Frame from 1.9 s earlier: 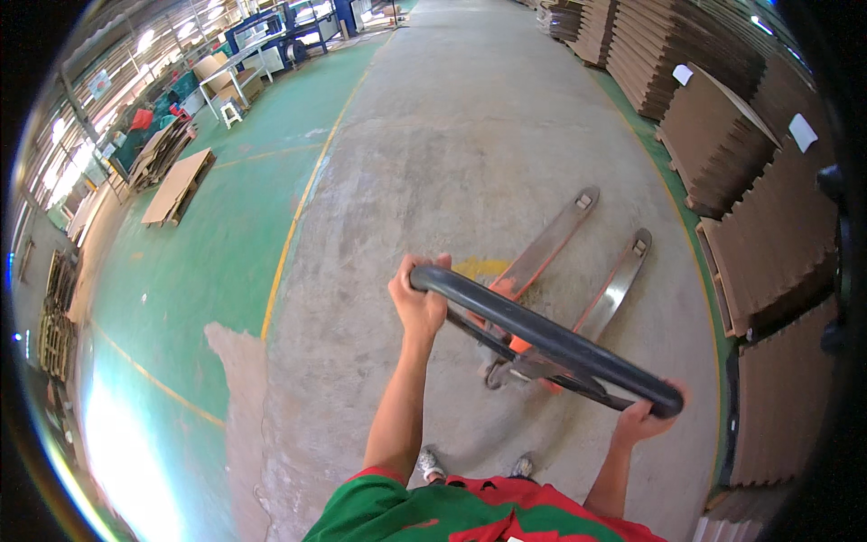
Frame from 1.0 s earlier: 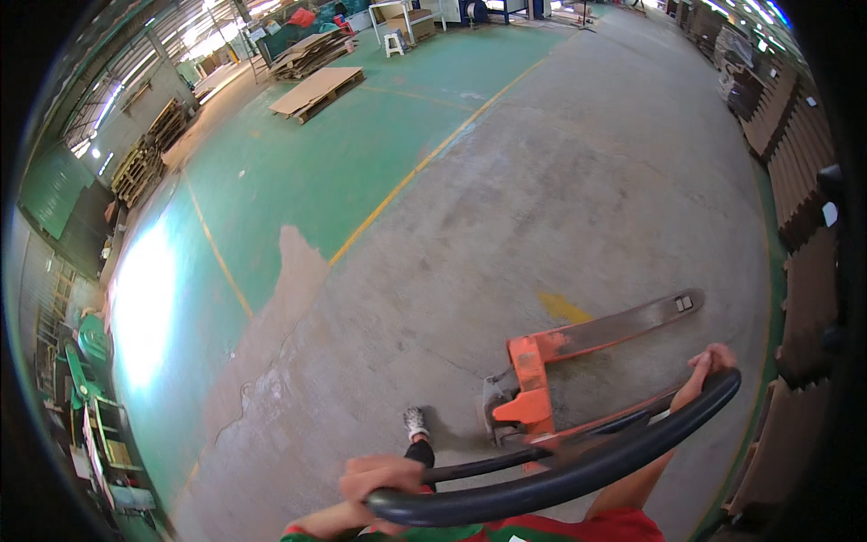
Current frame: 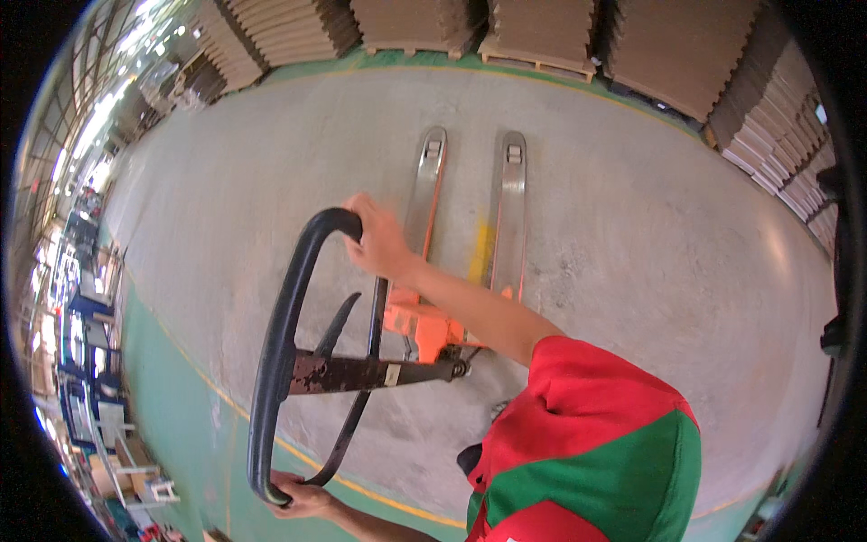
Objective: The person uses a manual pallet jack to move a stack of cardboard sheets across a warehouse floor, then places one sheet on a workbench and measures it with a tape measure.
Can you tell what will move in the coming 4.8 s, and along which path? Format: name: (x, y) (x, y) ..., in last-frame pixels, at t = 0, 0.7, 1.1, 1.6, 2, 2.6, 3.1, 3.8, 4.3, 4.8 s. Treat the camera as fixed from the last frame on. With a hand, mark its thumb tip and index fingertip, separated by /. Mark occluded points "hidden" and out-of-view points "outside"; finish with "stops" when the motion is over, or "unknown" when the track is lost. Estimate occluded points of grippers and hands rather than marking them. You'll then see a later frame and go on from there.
orange manual pallet jack: (433, 329) (227, 235) (292, 147) (252, 172) (351, 129) (464, 50) (488, 24) (497, 11) (496, 8) (499, 4)
left hand: (263, 473)/(287, 478) (158, 204)/(160, 205) (259, 115)/(256, 114) (261, 127)/(257, 123) (343, 96)/(339, 93) (421, 19)/(420, 19) outside outside outside outside
right hand: (351, 230)/(349, 214) (218, 218)/(217, 204) (317, 175)/(323, 167) (296, 227)/(298, 226) (454, 172)/(456, 171) (542, 54)/(543, 52) (569, 25)/(569, 22) outside outside outside

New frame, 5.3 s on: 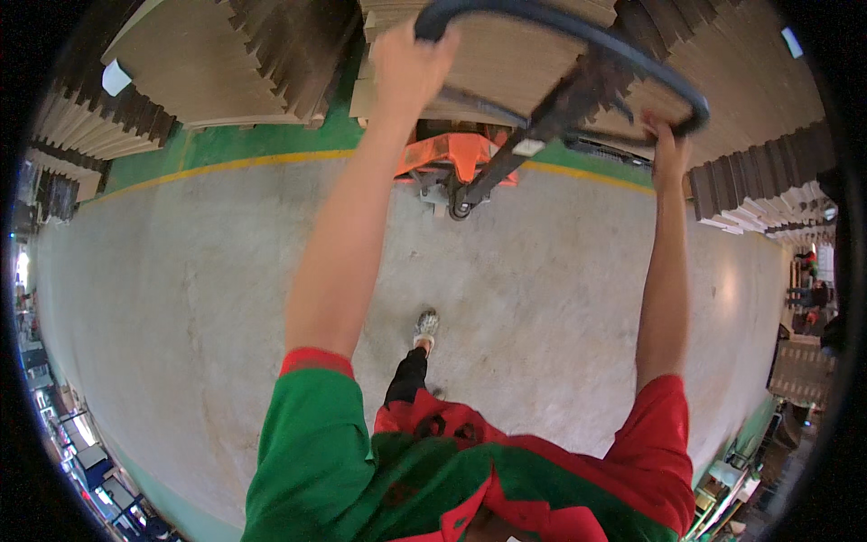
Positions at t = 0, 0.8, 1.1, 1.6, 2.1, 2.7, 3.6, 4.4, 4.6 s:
orange manual pallet jack: (461, 157) (483, 224) (484, 289) (487, 262) (494, 270) (492, 296) (526, 362) (511, 218) (483, 144)
left hand: (446, 49)/(426, 45) (434, 447)/(428, 437) (431, 401)/(421, 391) (435, 390)/(428, 376) (417, 385)/(413, 369) (414, 387)/(406, 375) (390, 324)/(353, 344) (464, 11)/outside outside
right hand: (659, 131)/(654, 123) (523, 432)/(525, 430) (557, 397)/(561, 390) (559, 387)/(564, 377) (554, 384)/(562, 375) (546, 389)/(552, 379) (624, 343)/(630, 361) (656, 88)/(674, 83) (632, 21)/(637, 12)

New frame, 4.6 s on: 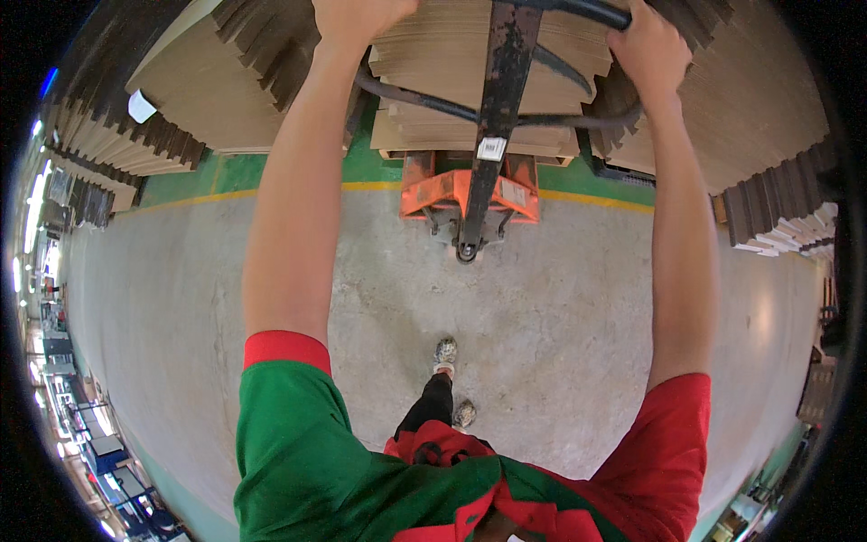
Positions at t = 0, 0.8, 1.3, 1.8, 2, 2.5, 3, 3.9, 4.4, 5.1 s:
orange manual pallet jack: (470, 196) (485, 260) (525, 211) (555, 224) (555, 217) (541, 197) (567, 227) (584, 212) (569, 206) (531, 200)
left hand: outside (429, 337)/(417, 346) (390, 355)/(389, 344) (404, 339)/(397, 316) (424, 389)/(416, 362) (430, 397)/(423, 376) (445, 386)/(443, 360) (479, 388)/(466, 368) (464, 389)/(444, 373) (473, 400)/(462, 393)
right hand: (627, 33)/(631, 20) (613, 332)/(623, 333) (552, 352)/(558, 335) (544, 343)/(569, 318) (533, 393)/(551, 365) (518, 388)/(533, 364) (537, 385)/(562, 365) (537, 389)/(559, 365) (531, 398)/(554, 372) (525, 415)/(540, 392)

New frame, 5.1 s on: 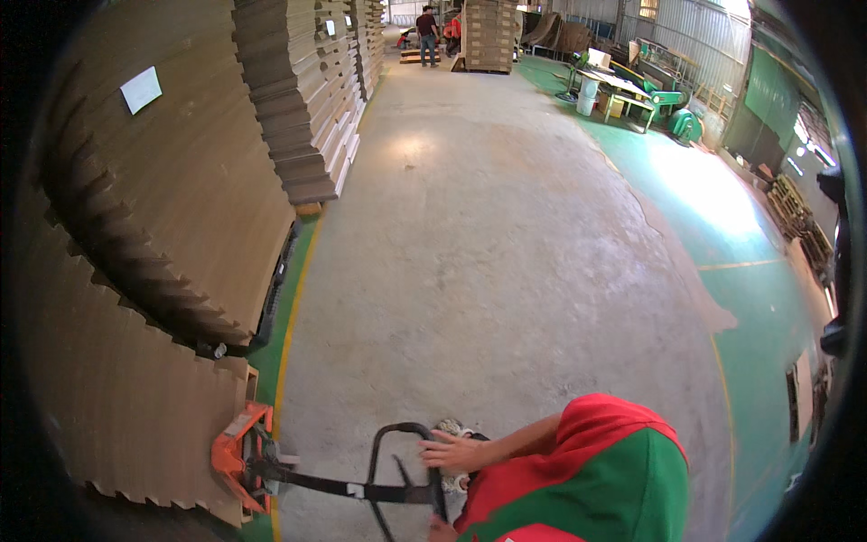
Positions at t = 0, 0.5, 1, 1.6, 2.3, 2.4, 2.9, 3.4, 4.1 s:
orange manual pallet jack: (251, 461) (267, 478) (262, 476) (279, 500) (285, 507) (285, 516) (283, 508) (285, 495) (288, 480)
left hand: (436, 505)/(435, 510) (227, 540)/outside outside (448, 529)/outside (420, 538)/outside outside (467, 517)/(478, 531) (416, 531)/outside (343, 539)/outside
right hand: (441, 472)/(412, 465) (256, 460)/(238, 448) (388, 474)/(373, 468) (460, 466)/(445, 454) (439, 473)/(424, 459) (359, 467)/(344, 452) (479, 460)/(462, 451) (426, 479)/(420, 474) (375, 483)/(365, 478)

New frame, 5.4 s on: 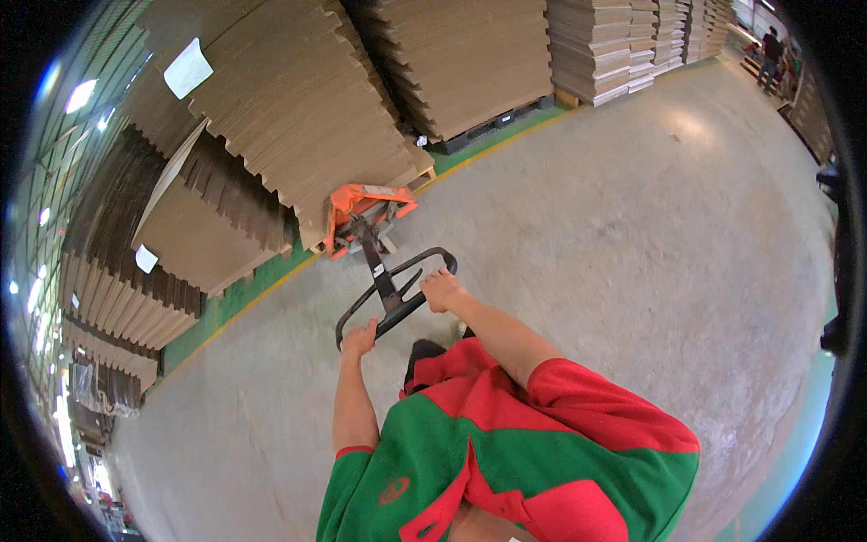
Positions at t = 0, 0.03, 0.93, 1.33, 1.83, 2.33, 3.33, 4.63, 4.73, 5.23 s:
orange manual pallet jack: (363, 224) (363, 221) (449, 359) (493, 429) (567, 509) outside (696, 527) (186, 530) outside outside
tall stack of cardboard sheets on a wooden pallet: (298, 108) (297, 107) (331, 173) (374, 251) (508, 452) outside (707, 521) (157, 505) (166, 520) outside
left hand: (374, 318)/(370, 346) (375, 316)/(372, 345) (471, 456)/(463, 474) (511, 506)/(501, 517) outside outside outside outside outside outside
right hand: (438, 302)/(431, 290) (439, 300)/(432, 288) (545, 435)/(533, 421) (584, 481)/(576, 471) (628, 525)/(624, 516) outside (697, 530)/(695, 528) outside outside outside

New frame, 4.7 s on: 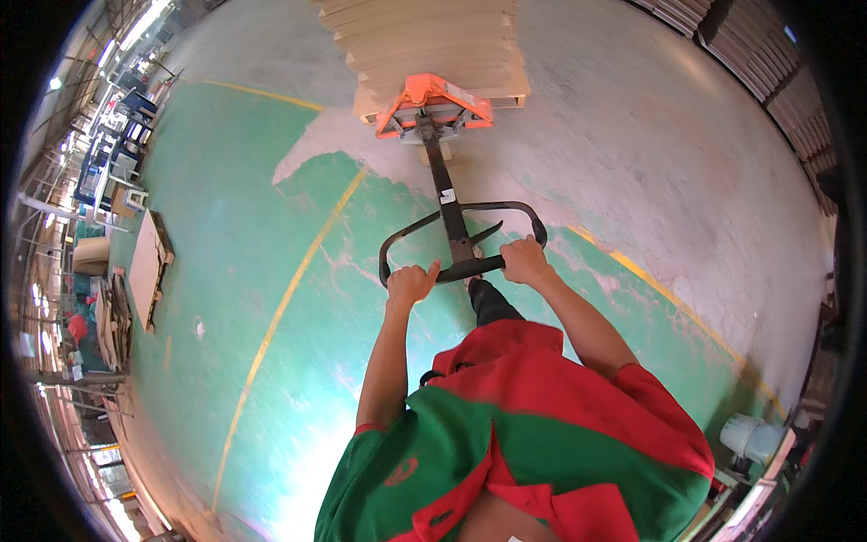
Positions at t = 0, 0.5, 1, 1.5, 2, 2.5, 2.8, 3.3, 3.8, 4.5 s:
orange manual pallet jack: (429, 115) (447, 213) (544, 331) (487, 523) (781, 153) hidden hidden hidden hidden hidden
tall stack of cardboard sheets on a wooden pallet: (427, 41) (436, 68) (566, 141) (439, 513) (754, 44) hidden hidden hidden hidden hidden
left hand: (435, 261)/(414, 280) (442, 390)/(421, 398) (506, 474)/(488, 480) outside (817, 294)/(813, 323) unknown
right hand: (503, 266)/(507, 259) (515, 386)/(515, 379) (569, 455)/(570, 450) outside (826, 255)/(822, 251) unknown

